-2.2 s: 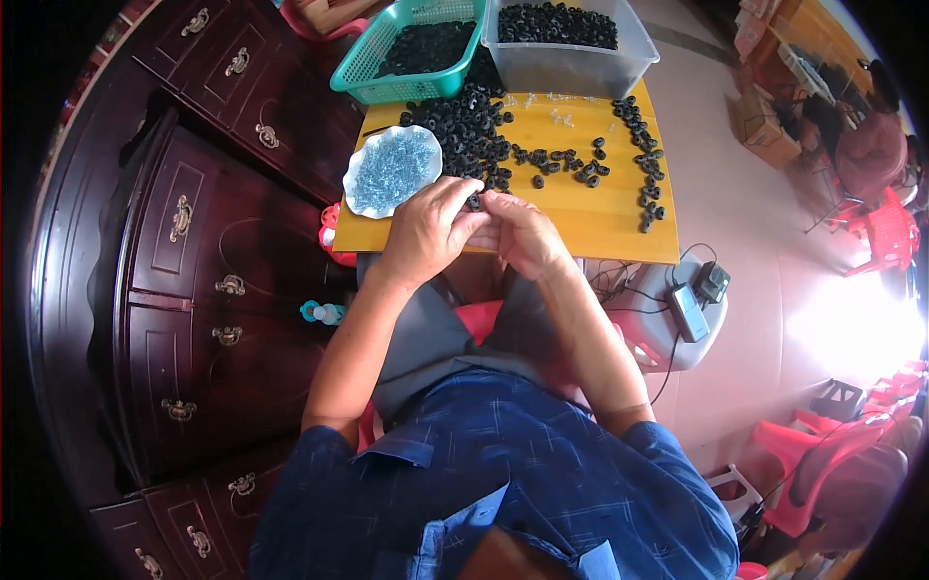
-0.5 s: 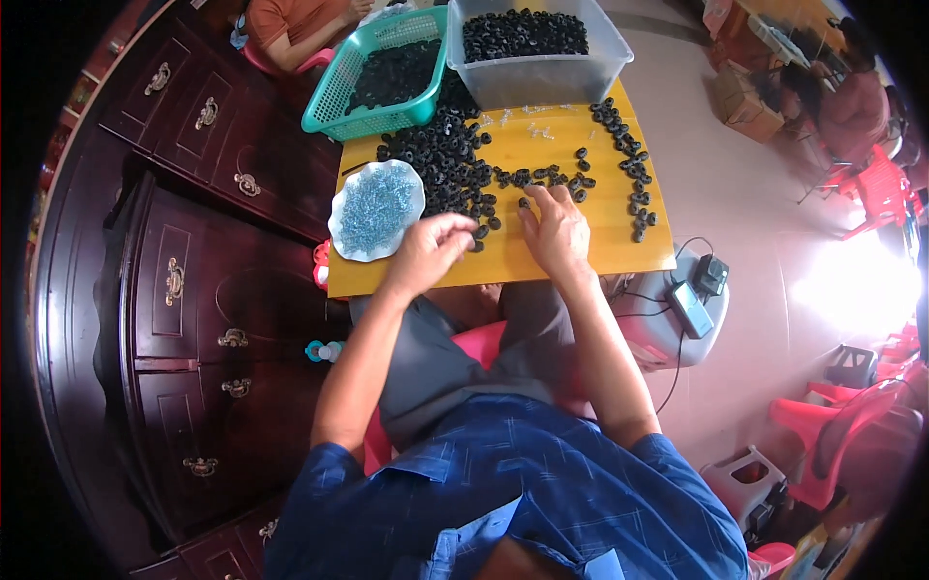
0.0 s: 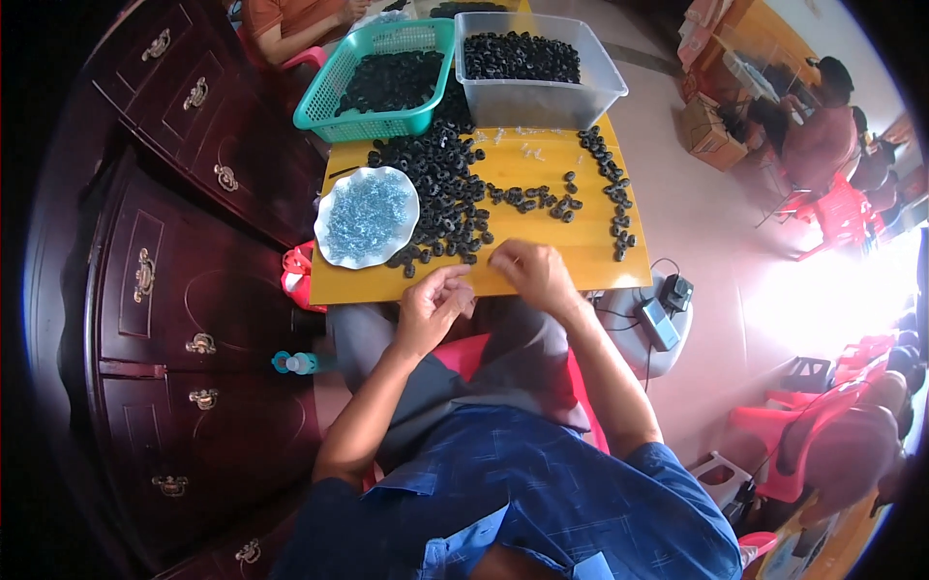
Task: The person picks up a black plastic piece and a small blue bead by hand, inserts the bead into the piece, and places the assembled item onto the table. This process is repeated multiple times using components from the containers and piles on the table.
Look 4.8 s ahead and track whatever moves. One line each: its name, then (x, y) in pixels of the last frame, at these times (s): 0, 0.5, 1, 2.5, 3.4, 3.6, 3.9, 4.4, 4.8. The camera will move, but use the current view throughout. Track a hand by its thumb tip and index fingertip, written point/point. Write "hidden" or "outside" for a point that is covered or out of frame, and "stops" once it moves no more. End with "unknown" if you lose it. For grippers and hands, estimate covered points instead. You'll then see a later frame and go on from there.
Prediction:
black plastic ring piece: (489, 252) (457, 291) (452, 287) (465, 295) (450, 283) (450, 283) (452, 284) stops
left hand: (469, 291)/(472, 276) (461, 297)/(460, 286) (453, 292)/(453, 281) (462, 295)/(468, 289) (441, 285)/(448, 278) (441, 285)/(448, 279) (443, 285)/(450, 278) (447, 282)/(452, 279) (452, 289)/(456, 284)
right hand: (498, 261)/(501, 262) (535, 191)/(536, 197) (582, 157)/(591, 155) (468, 292)/(479, 294) (554, 179)/(554, 177) (553, 189)/(554, 184) (555, 178)/(559, 173) (473, 271)/(466, 269) (478, 277)/(472, 274)

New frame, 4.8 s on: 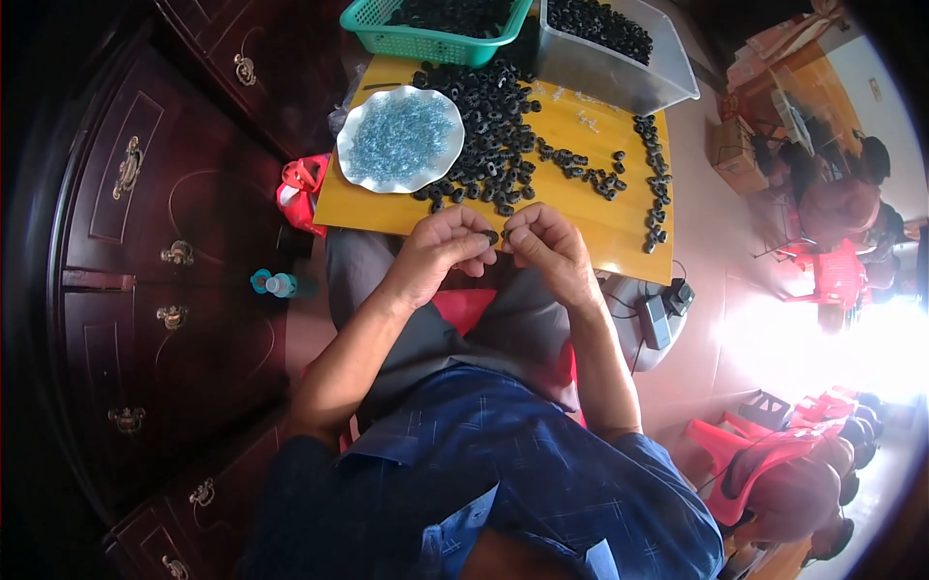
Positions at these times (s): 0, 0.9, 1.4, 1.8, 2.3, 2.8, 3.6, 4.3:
right hand: (515, 232)/(509, 228) (498, 239)/(501, 238) (491, 242)/(485, 242) (491, 242)/(482, 244) (483, 247)/(479, 252) (481, 248)/(474, 254) (489, 233)/(473, 243) (488, 240)/(473, 247)

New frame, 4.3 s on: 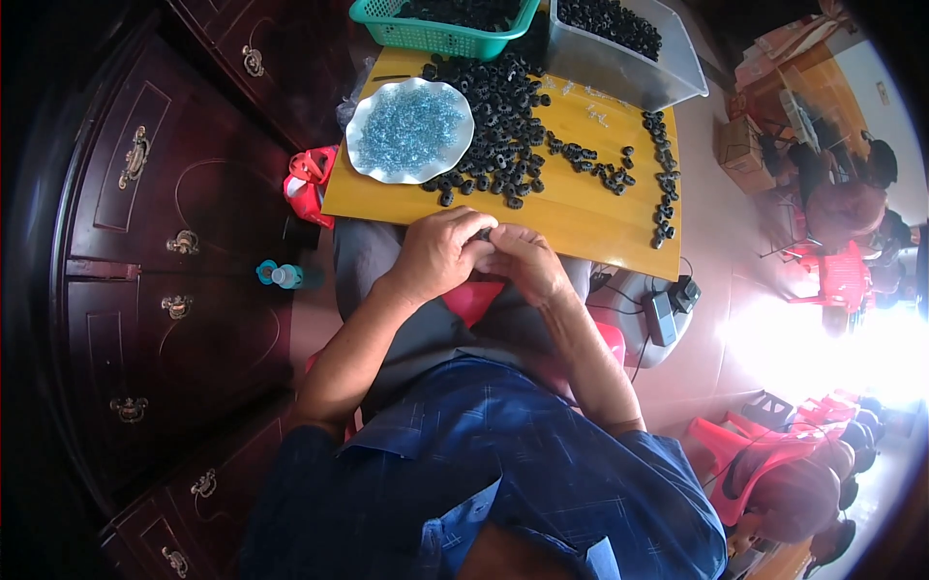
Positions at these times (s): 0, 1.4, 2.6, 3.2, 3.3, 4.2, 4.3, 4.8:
left hand: (485, 244)/(490, 224) (486, 239)/(489, 202) (475, 227)/(477, 218) (481, 238)/(482, 226) (482, 237)/(483, 226) (473, 215)/(476, 193) (465, 211)/(468, 192) (463, 208)/(463, 194)
right hand: (497, 232)/(481, 239) (495, 217)/(475, 226) (534, 38)/(542, 28) (620, 148)/(628, 147) (620, 147)/(627, 146) (477, 198)/(478, 201) (478, 200)/(478, 202) (606, 125)/(611, 123)

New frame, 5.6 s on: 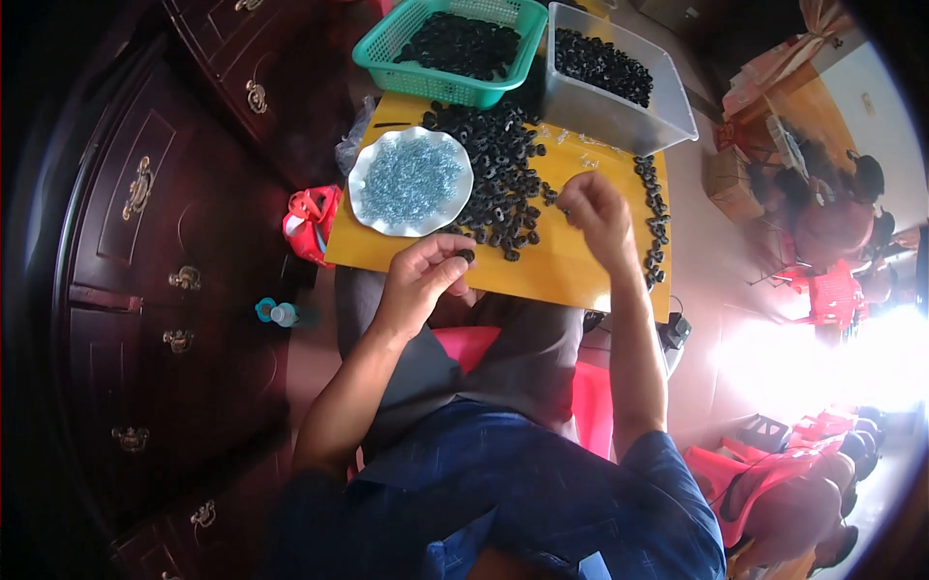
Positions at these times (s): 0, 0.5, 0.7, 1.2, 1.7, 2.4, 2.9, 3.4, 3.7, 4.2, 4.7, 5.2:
black plastic ring piece: (464, 257) (480, 272) (482, 279) (484, 284) (482, 279) (493, 289) (487, 281) (483, 275) (482, 275) (488, 276) (485, 275) (492, 284)
black plastic half piece: hidden hidden hidden hidden hidden hidden hidden hidden hidden (517, 260) (506, 277) hidden
left hand: (462, 262)/(468, 246) (475, 274)/(479, 262) (481, 283)/(484, 271) (483, 290)/(486, 277) (480, 281)/(482, 274) (490, 291)/(494, 281) (485, 286)/(486, 277) (478, 280)/(480, 269) (478, 279)/(480, 268) (483, 278)/(486, 272) (481, 277)/(486, 270) (484, 284)/(490, 277)
right hand: (567, 193)/(566, 195) (496, 269)/(495, 266) (496, 275)/(499, 275) (500, 277)/(501, 278) (495, 282)/(494, 283) (521, 278)/(519, 268) (595, 228)/(598, 220) (591, 227)/(591, 222) (598, 234)/(593, 234) (529, 256)/(520, 255) (513, 276)/(498, 272) (506, 283)/(499, 288)

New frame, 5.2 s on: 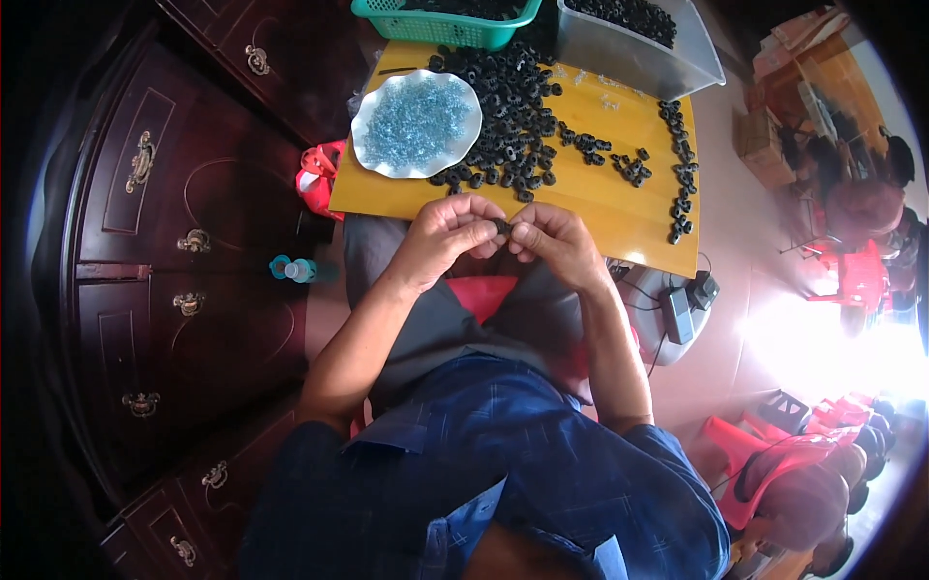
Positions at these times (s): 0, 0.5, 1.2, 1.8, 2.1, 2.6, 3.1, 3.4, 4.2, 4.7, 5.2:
black plastic ring piece: hidden hidden hidden hidden hidden hidden hidden hidden (603, 165) (495, 224) (494, 224)
left hand: (493, 226)/(500, 219) (494, 237)/(499, 233) (492, 234)/(502, 222) (499, 237)/(500, 211) (498, 236)/(501, 212) (510, 250)/(507, 201) (495, 231)/(497, 218) (498, 238)/(498, 228) (499, 239)/(501, 229) (498, 232)/(496, 216) (493, 228)/(492, 218)
right hand: (518, 226)/(510, 232) (507, 237)/(513, 244) (504, 234)/(501, 242) (520, 214)/(499, 227) (523, 214)/(498, 227) (511, 228)/(510, 239) (538, 8)/(539, 1) (588, 109)/(583, 105) (609, 169)/(609, 169) (512, 213)/(506, 214) (627, 108)/(623, 101)

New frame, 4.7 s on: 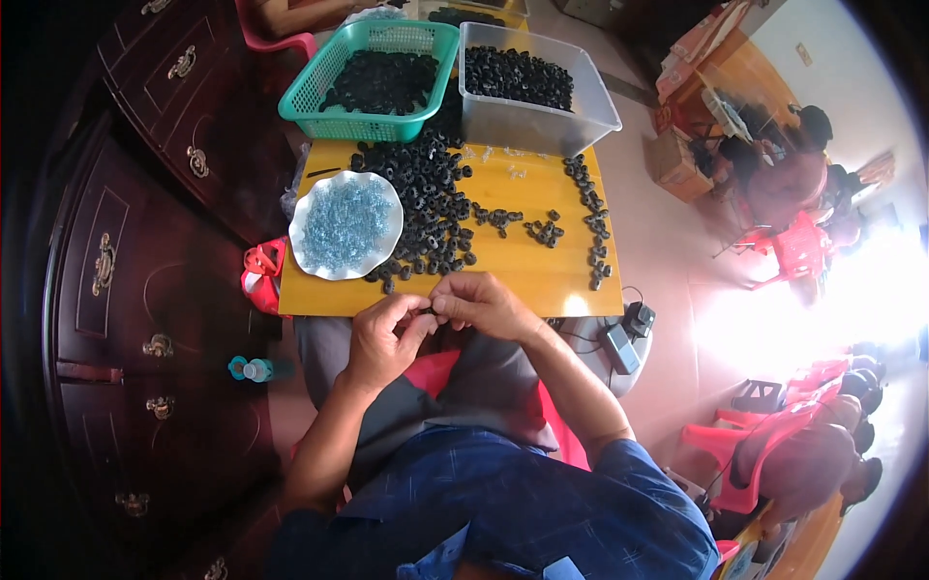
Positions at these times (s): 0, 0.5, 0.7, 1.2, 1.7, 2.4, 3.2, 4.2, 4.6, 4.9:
left hand: (432, 317)/(428, 304) (427, 315)/(424, 306) (425, 314)/(423, 305) (419, 310)/(418, 302) (407, 295)/(413, 289) (423, 310)/(426, 305) (415, 304)/(420, 301) stops
right hand: (441, 297)/(436, 299) (534, 173)/(530, 166) (528, 174)/(526, 168) (533, 184)/(535, 182) (439, 304)/(443, 308) (439, 311)/(446, 312) (505, 232)/(516, 230) (456, 295)/(447, 289) (455, 288)/(447, 284) (445, 296)/(439, 292)

